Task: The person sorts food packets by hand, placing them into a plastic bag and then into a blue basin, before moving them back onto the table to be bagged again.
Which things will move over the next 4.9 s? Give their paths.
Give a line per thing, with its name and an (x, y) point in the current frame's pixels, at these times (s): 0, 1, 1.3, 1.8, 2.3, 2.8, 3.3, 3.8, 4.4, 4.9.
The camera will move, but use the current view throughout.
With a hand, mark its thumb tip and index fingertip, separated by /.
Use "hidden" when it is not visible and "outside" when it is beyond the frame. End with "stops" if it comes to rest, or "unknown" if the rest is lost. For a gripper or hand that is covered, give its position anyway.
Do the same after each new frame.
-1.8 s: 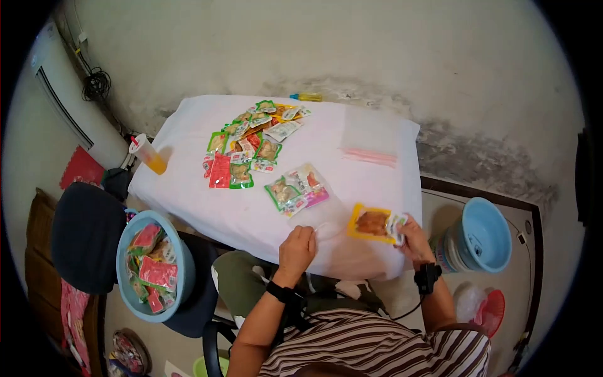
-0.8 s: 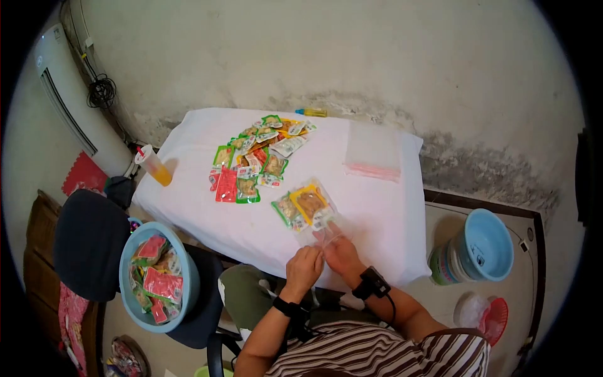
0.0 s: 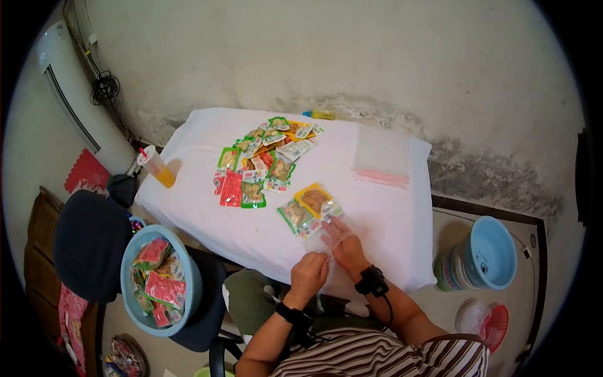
clear zip plastic bag: (318, 221) (311, 228) (337, 222) (314, 219) (323, 225) (320, 224) (315, 220) stops
green packet of pale food: (227, 161) (227, 161) (224, 162) (257, 139) (370, 270) (315, 225) (305, 219) (301, 219) stops
left hand: (326, 258)/(325, 257) (332, 265)/(334, 260) (334, 263)/(335, 252) (331, 264)/(331, 262) (331, 255)/(331, 253) (335, 257)/(335, 254) (333, 255)/(332, 252) (328, 253)/(328, 251) (325, 256)/(325, 251) (325, 253)/(323, 244)
right hand: (329, 230)/(332, 215) (233, 155)/(235, 149) (228, 164)/(236, 153) (268, 133)/(265, 132) (379, 260)/(373, 258) (334, 229)/(328, 219) (326, 226)/(323, 214) (331, 229)/(326, 217) (326, 172)/(327, 177) (298, 160)/(298, 150)

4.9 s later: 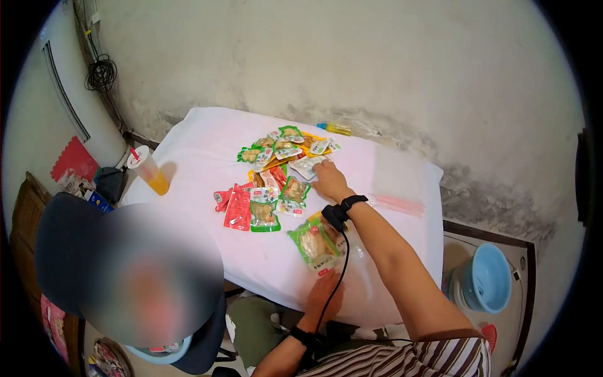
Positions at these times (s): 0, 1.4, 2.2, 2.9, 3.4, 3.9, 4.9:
clear zip plastic bag: (332, 250) (337, 251) (330, 239) (322, 256) (347, 250) (359, 256) (347, 254)
white and magenta snack packet: (308, 166) (375, 219) (352, 195) stops
red snack packet: (237, 207) (237, 207) (237, 207) (262, 201) (419, 253) (417, 269) (339, 242)
left hand: (341, 285)/(341, 277) (352, 280)/(348, 273) (341, 286)/(343, 278) (345, 283)/(348, 278) (337, 257)/(335, 255) (350, 273)/(350, 265) (360, 279)/(363, 269)
right hand: (315, 180)/(315, 168) (386, 216)/(383, 213) (256, 231)/(256, 208) (289, 192)/(283, 183) (434, 259)/(427, 254) (427, 273)/(423, 263) (350, 248)/(344, 243)

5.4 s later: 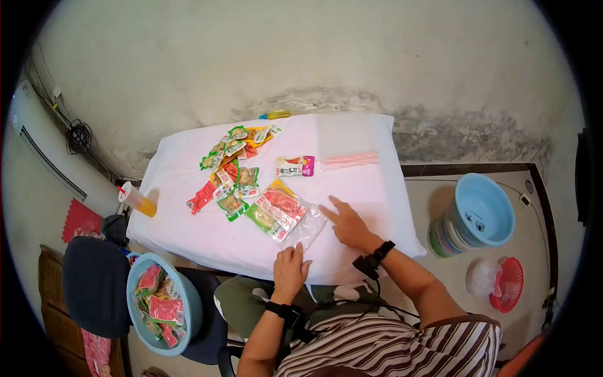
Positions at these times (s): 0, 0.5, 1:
clear zip plastic bag: (287, 216) (277, 211) (272, 206)
left hand: (310, 260)/(301, 243) (255, 238)/(258, 231) (222, 193)/(222, 196)
right hand: (335, 220)/(324, 206) (308, 200)/(310, 197) (285, 165)/(286, 165)

